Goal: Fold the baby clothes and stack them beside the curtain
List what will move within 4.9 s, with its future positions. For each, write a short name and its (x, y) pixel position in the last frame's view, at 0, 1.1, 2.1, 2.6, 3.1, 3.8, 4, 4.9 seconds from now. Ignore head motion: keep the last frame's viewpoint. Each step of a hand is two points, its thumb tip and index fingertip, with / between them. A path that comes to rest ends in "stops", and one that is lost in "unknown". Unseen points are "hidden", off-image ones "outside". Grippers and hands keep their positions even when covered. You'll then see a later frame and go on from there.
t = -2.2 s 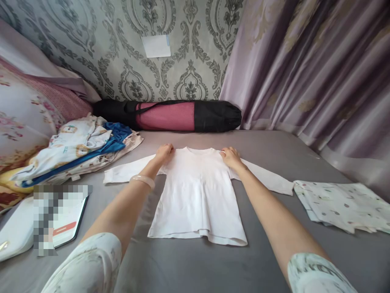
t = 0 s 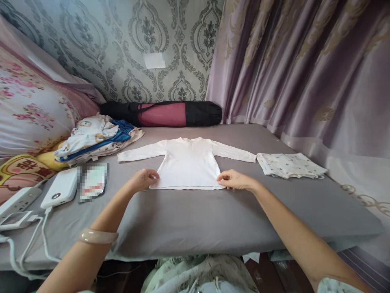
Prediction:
left hand: (157, 179)/(159, 178) (218, 163)/(215, 155) (191, 168)/(187, 163) (159, 165)/(158, 168) (160, 167)/(159, 168) (172, 167)/(169, 160) (178, 169)/(169, 161) (186, 172)/(179, 161)
right hand: (219, 180)/(218, 180) (221, 151)/(218, 153) (197, 145)/(202, 141) (184, 144)/(185, 142) (158, 149)/(159, 150) (168, 156)/(168, 150) (166, 151)/(166, 145) (190, 154)/(193, 148)

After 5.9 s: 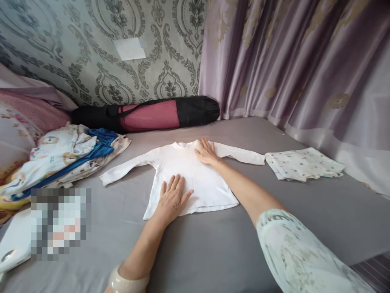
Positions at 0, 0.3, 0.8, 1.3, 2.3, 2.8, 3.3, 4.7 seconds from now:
left hand: (190, 193)/(183, 179) (192, 194)/(190, 182) (177, 205)/(174, 186) (172, 187)/(172, 179) (220, 157)/(213, 147) (221, 159)/(213, 143) (219, 156)/(210, 142) (175, 154)/(179, 149)
right hand: (195, 152)/(198, 143) (195, 187)/(196, 172) (217, 200)/(210, 185) unknown

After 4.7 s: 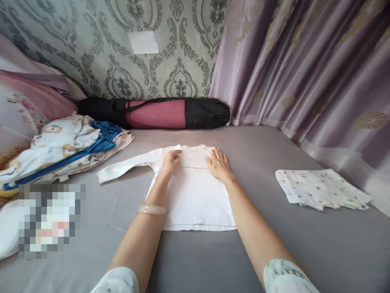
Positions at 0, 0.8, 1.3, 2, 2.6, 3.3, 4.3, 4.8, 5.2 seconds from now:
left hand: (177, 157)/(182, 153) (172, 160)/(176, 154) (184, 157)/(184, 153) (185, 161)/(178, 153) (184, 166)/(178, 155) (184, 220)/(184, 198) (119, 167)/(121, 165) (110, 155)/(107, 153) (108, 153)/(103, 150)

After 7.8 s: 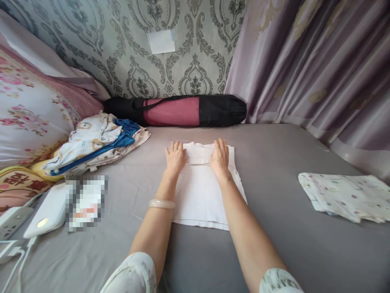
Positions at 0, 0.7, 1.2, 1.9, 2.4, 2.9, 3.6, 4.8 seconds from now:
left hand: (185, 151)/(184, 145) (194, 156)/(189, 149) (197, 155)/(196, 148) (200, 155)/(199, 147) (198, 153)/(195, 146) (190, 151)/(185, 145) (199, 161)/(198, 152) (200, 197)/(199, 177)
right hand: (214, 154)/(212, 142) (197, 159)/(200, 151) (198, 158)/(197, 150) (203, 154)/(202, 147) (209, 152)/(211, 144) (214, 152)/(218, 144) (205, 160)/(202, 152) (212, 194)/(207, 179)

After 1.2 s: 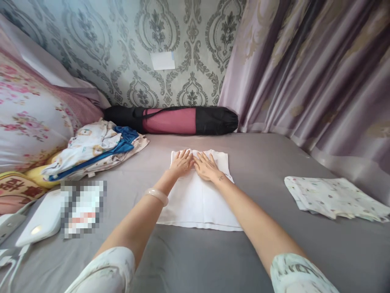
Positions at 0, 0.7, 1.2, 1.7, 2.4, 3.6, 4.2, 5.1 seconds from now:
left hand: (193, 161)/(192, 154) (196, 161)/(195, 154) (195, 159)/(191, 152) (187, 158)/(182, 152) (195, 167)/(194, 159) (196, 200)/(196, 182) (190, 249)/(199, 223) (152, 226)/(167, 225)
right hand: (195, 164)/(193, 156) (199, 160)/(198, 154) (204, 158)/(206, 151) (209, 158)/(213, 151) (201, 166)/(198, 159) (208, 197)/(203, 184) (210, 245)/(198, 222) (251, 229)/(233, 223)

